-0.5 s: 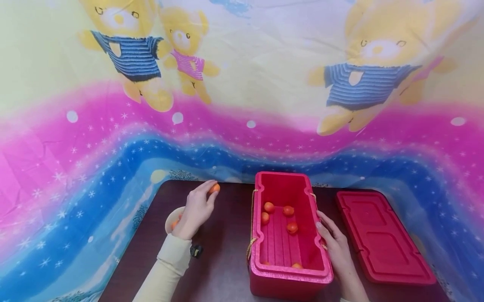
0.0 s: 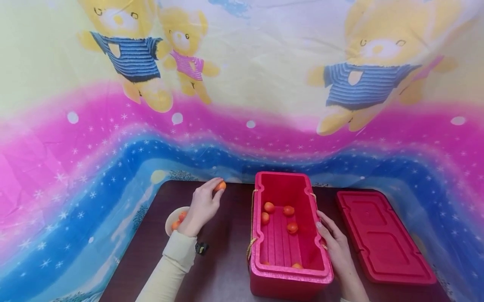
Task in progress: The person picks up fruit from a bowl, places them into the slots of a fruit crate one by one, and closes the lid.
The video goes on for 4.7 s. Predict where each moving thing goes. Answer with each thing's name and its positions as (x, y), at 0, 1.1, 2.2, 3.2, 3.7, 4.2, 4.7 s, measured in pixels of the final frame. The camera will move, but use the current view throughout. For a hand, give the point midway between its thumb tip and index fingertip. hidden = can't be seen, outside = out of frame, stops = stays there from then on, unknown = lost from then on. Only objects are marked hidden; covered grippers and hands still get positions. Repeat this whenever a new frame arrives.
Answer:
small orange tomato: (221, 185) (232, 181) (247, 179) (264, 176) (273, 177) (280, 179) (284, 181)
left hand: (226, 184) (237, 181) (252, 178) (271, 176) (280, 178) (286, 180) (291, 182)

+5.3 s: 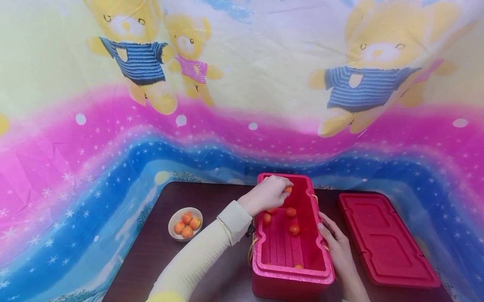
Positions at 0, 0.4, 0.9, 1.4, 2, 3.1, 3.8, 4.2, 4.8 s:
small orange tomato: (287, 190) (286, 192) (280, 226) stops
left hand: (296, 192) (293, 194) (291, 199) (282, 192) (232, 186) (196, 226) (193, 231) (194, 232) (194, 227)

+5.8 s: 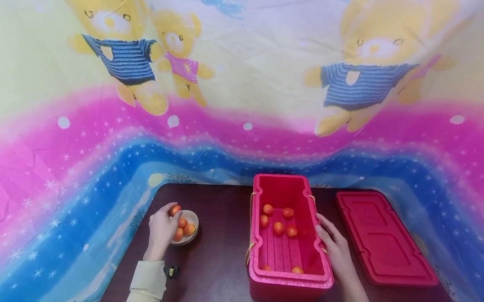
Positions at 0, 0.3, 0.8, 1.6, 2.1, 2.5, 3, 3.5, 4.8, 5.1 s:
small red-orange tomato: (175, 211) (178, 208) (182, 205) (192, 193) (201, 185) (207, 182) (213, 178) (219, 175) (235, 172) (240, 171)
left hand: (181, 208) (184, 205) (188, 202) (198, 189) (208, 182) (215, 179) (221, 176) (227, 173) (244, 170) (249, 169)

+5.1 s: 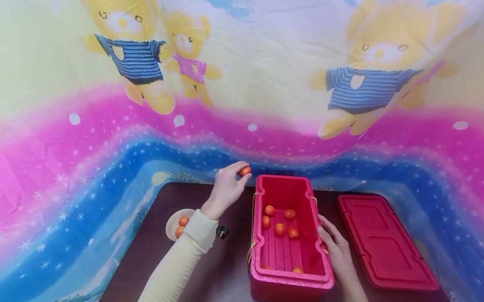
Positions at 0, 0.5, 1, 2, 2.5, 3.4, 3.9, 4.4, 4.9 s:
small red-orange tomato: (244, 170) (254, 173) (265, 178) (279, 187) (281, 191) (284, 194) (288, 193) (290, 191) (280, 245)
left hand: (253, 169) (262, 172) (274, 178) (288, 188) (290, 192) (293, 197) (297, 196) (300, 195) (298, 203)

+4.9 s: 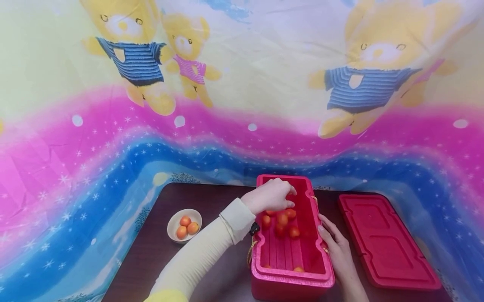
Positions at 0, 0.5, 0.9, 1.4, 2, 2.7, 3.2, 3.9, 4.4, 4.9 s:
small red tomato: (185, 221) (185, 221) (185, 221) hidden hidden (191, 222) (192, 222) stops
left hand: (298, 202) (292, 205) (273, 189) (214, 187) (190, 210) (196, 223) stops

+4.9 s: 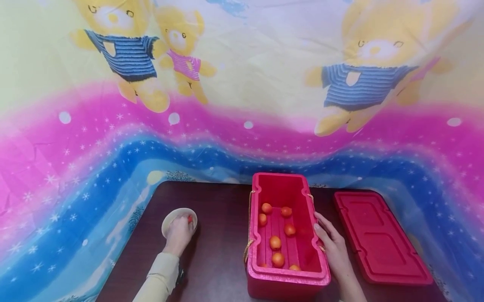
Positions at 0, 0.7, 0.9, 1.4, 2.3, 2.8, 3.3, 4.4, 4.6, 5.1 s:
small red tomato: (190, 219) (187, 209) (189, 204) (197, 192) (217, 179) (226, 175) (239, 172) (268, 175) (273, 179) (279, 183)
left hand: (192, 222) (193, 207) (194, 202) (203, 190) (222, 179) (231, 176) (244, 171) (274, 177) (279, 180) (286, 184)

